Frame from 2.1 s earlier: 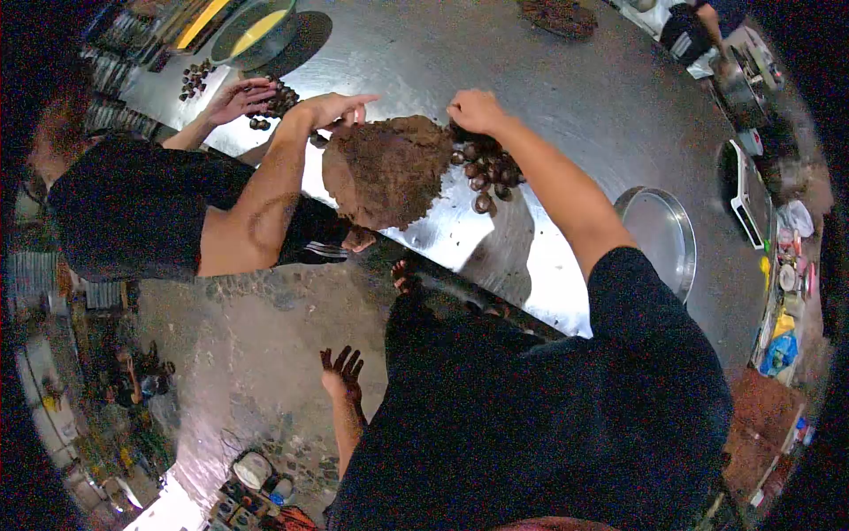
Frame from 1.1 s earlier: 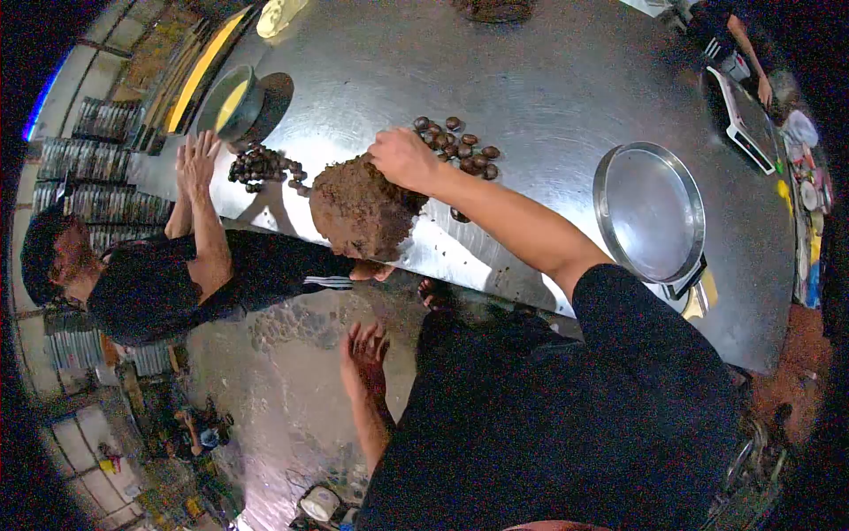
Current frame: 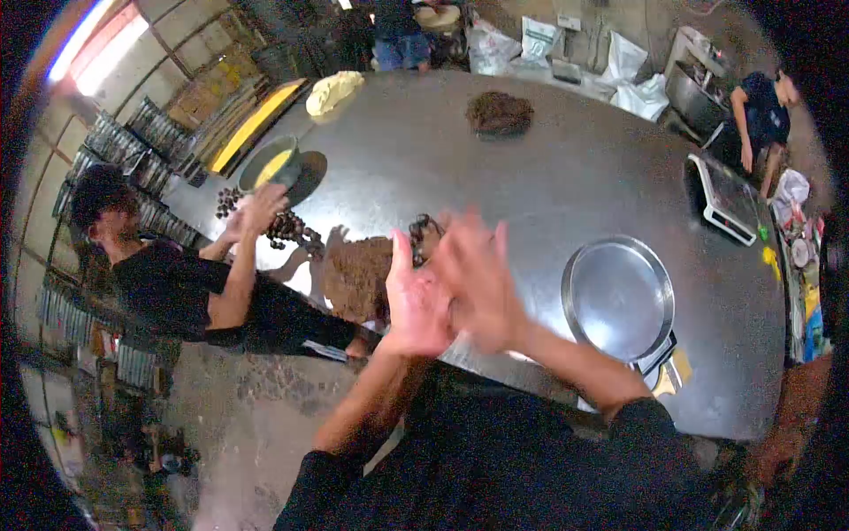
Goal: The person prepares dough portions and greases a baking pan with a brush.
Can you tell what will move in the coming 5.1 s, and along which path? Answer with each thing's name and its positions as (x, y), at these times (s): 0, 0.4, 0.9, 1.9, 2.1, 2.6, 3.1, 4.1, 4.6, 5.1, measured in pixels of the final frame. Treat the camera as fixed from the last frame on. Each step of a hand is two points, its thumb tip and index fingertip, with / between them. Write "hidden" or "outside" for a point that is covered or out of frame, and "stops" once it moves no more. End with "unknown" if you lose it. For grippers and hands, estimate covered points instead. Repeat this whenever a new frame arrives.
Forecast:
small brown dough portion: hidden hidden hidden hidden hidden hidden hidden (398, 348) (359, 393) (361, 412)
left hand: (404, 236)/(467, 225) (411, 275)/(448, 230) (423, 240)/(476, 237) (428, 303)/(416, 303) (426, 289)/(410, 275) (364, 380)/(363, 379) (373, 479)/(378, 482) (384, 318)/(402, 325) (328, 370)/(359, 380) (329, 397)/(356, 395)
right hand: (438, 303)/(438, 226) (424, 354)/(405, 272) (438, 327)/(438, 249) (550, 329)/(559, 298) (537, 339)/(543, 309) (459, 322)/(461, 306) (397, 287)/(392, 272) (404, 355)/(399, 346) (392, 293)/(385, 270) (356, 287)/(346, 281)

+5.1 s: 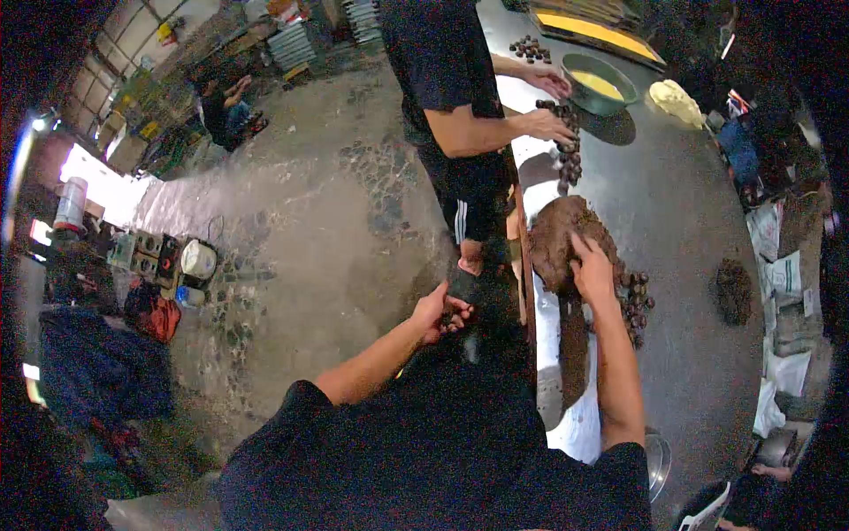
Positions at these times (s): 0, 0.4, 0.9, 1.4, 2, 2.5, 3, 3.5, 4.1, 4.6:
small brown dough portion: (451, 320) (499, 310) (574, 325) (588, 354) (602, 386) (614, 404) (629, 359) hidden hidden hidden
left hand: (446, 278)/(466, 307) (503, 269)/(512, 301) (582, 273)/(577, 303) (656, 355)/(669, 370) (614, 367)/(617, 375) (617, 313)/(613, 300) (646, 320)/(653, 360) (621, 321)/(634, 359) (413, 304)/(407, 313) (384, 321)/(378, 329)
right hand: (577, 256)/(577, 243) (594, 255)/(597, 248) (590, 346)/(600, 335) (621, 383)/(663, 356) (648, 377)/(666, 366) (616, 395)/(622, 390) (617, 374)/(644, 356) (581, 399)/(611, 379) (555, 516)/(575, 513) outside

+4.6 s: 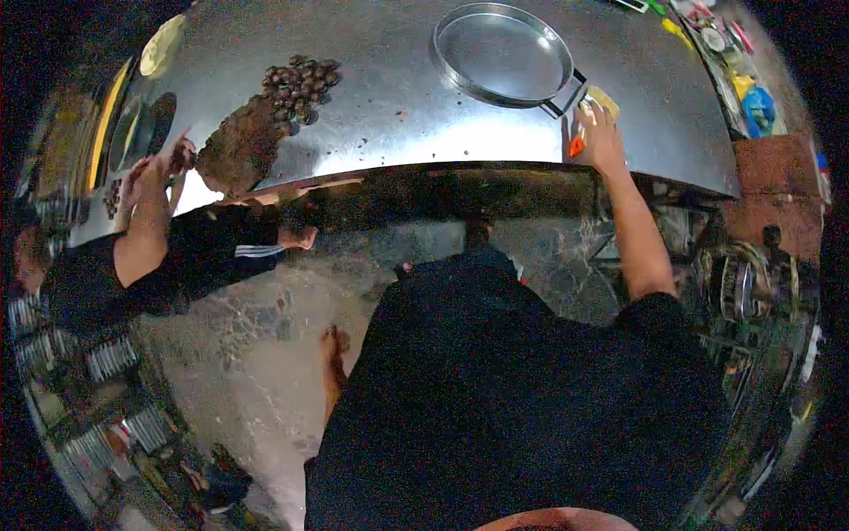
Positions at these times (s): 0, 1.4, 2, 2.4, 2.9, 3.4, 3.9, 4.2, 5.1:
round metal baking pan: (503, 54) (503, 54) (503, 54) (503, 54) (503, 54) (503, 54) (497, 60) (470, 66) (464, 75)
brush with orange-tipped handle: (593, 119) (593, 119) (593, 119) (593, 119) (593, 119) (599, 114) (613, 103) (490, 80) (483, 30)
left hand: (331, 327)/(340, 333) (364, 379)/(373, 380) (325, 342)/(330, 344) (331, 351)/(336, 354) (303, 298)/(307, 301) (428, 78)/(422, 86) (440, 86)/(433, 88) (421, 99)/(411, 108) (417, 111)/(408, 115)
right hand: (590, 134)/(583, 110) (315, 143)/(323, 112) (301, 159)/(291, 151) (311, 178)/(306, 167) (548, 153)/(546, 130) (598, 113)/(595, 98) (636, 102)/(630, 99) (503, 65)/(507, 43) (468, 18)/(465, 17)

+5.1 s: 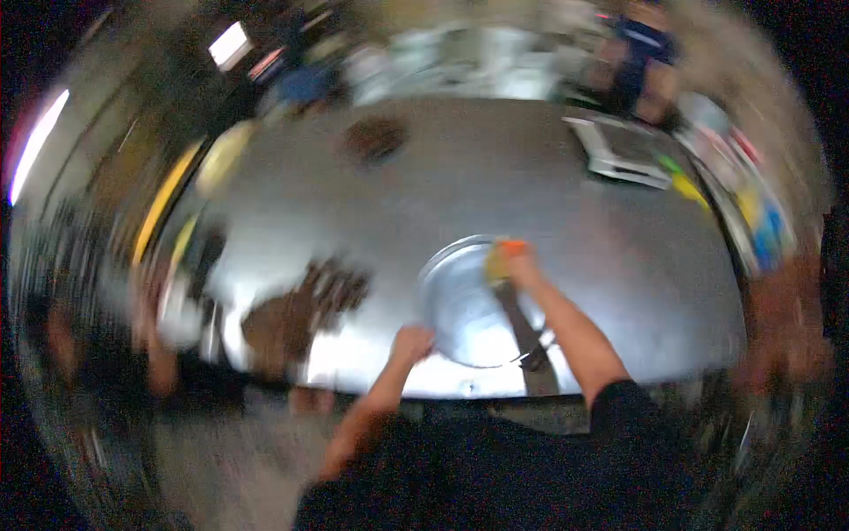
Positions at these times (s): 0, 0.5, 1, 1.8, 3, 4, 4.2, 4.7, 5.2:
round metal baking pan: (483, 301) (491, 292) (484, 294) (491, 308) (466, 316) stops
brush with orange-tipped handle: (505, 259) (513, 275) (449, 284) (506, 324) (592, 356) (675, 323) (703, 288) (599, 278) (691, 315)
left hand: (435, 337)/(427, 337) (449, 339)/(442, 337) (437, 325)/(436, 335) (433, 324)/(430, 336) (386, 379)/(390, 383) (408, 398)/(423, 390) (437, 447)/(453, 430) (464, 462)/(485, 459) (473, 482)/(479, 489)
right hand: (491, 256)/(489, 251) (495, 283)/(496, 284) (445, 277)/(452, 284) (494, 337)/(500, 330) (592, 362)/(591, 359) (675, 331)/(673, 332) (704, 284)/(702, 280) (610, 280)/(609, 279) (693, 315)/(693, 313)

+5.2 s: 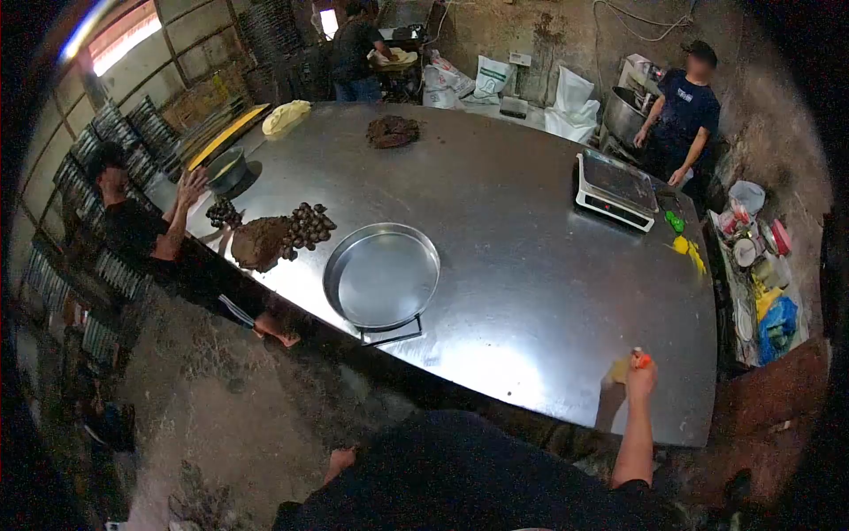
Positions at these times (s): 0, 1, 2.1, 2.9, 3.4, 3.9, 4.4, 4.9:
brush with orange-tipped handle: (633, 362) (576, 386) (582, 262) (605, 317) (513, 295) (640, 350) (520, 302) (663, 395)
left hand: (350, 442)/(354, 452) (325, 470)/(328, 474) (353, 448)/(353, 456) (345, 374)/(343, 381) (355, 397)/(356, 407) (352, 402)/(353, 408) (359, 397)/(358, 406) (365, 403)/(364, 412)
right hand: (628, 357)/(631, 356) (571, 386)/(574, 385) (569, 256)/(574, 263) (603, 308)/(607, 310) (508, 295)/(509, 298) (637, 341)/(640, 346) (522, 308)/(522, 296) (666, 384)/(672, 380)

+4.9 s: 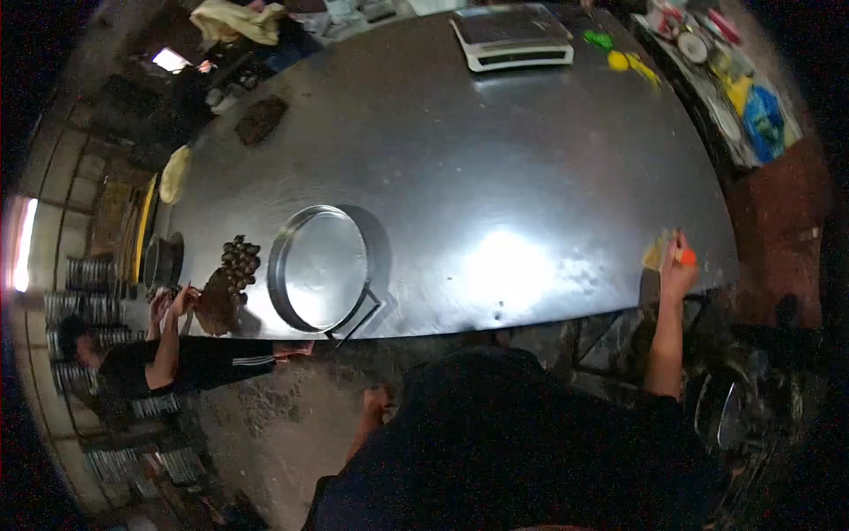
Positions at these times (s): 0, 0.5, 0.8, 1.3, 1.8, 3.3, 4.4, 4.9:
brush with orange-tipped handle: (670, 252) (554, 280) (535, 287) (528, 308) (539, 333) (525, 321) (539, 268) (516, 197)
left hand: (381, 382)/(386, 390) (377, 430)/(377, 434) (375, 438)/(376, 442) (369, 443)/(371, 446) (373, 451)/(375, 454) (379, 451)/(380, 454) (380, 446)/(381, 449) (327, 381)/(334, 386)
right hand: (669, 238)/(674, 230) (551, 280)/(555, 267) (532, 286)/(534, 272) (522, 316)/(522, 295) (531, 333)/(538, 319) (518, 326)/(518, 312) (530, 274)/(535, 255) (511, 203)/(510, 189)

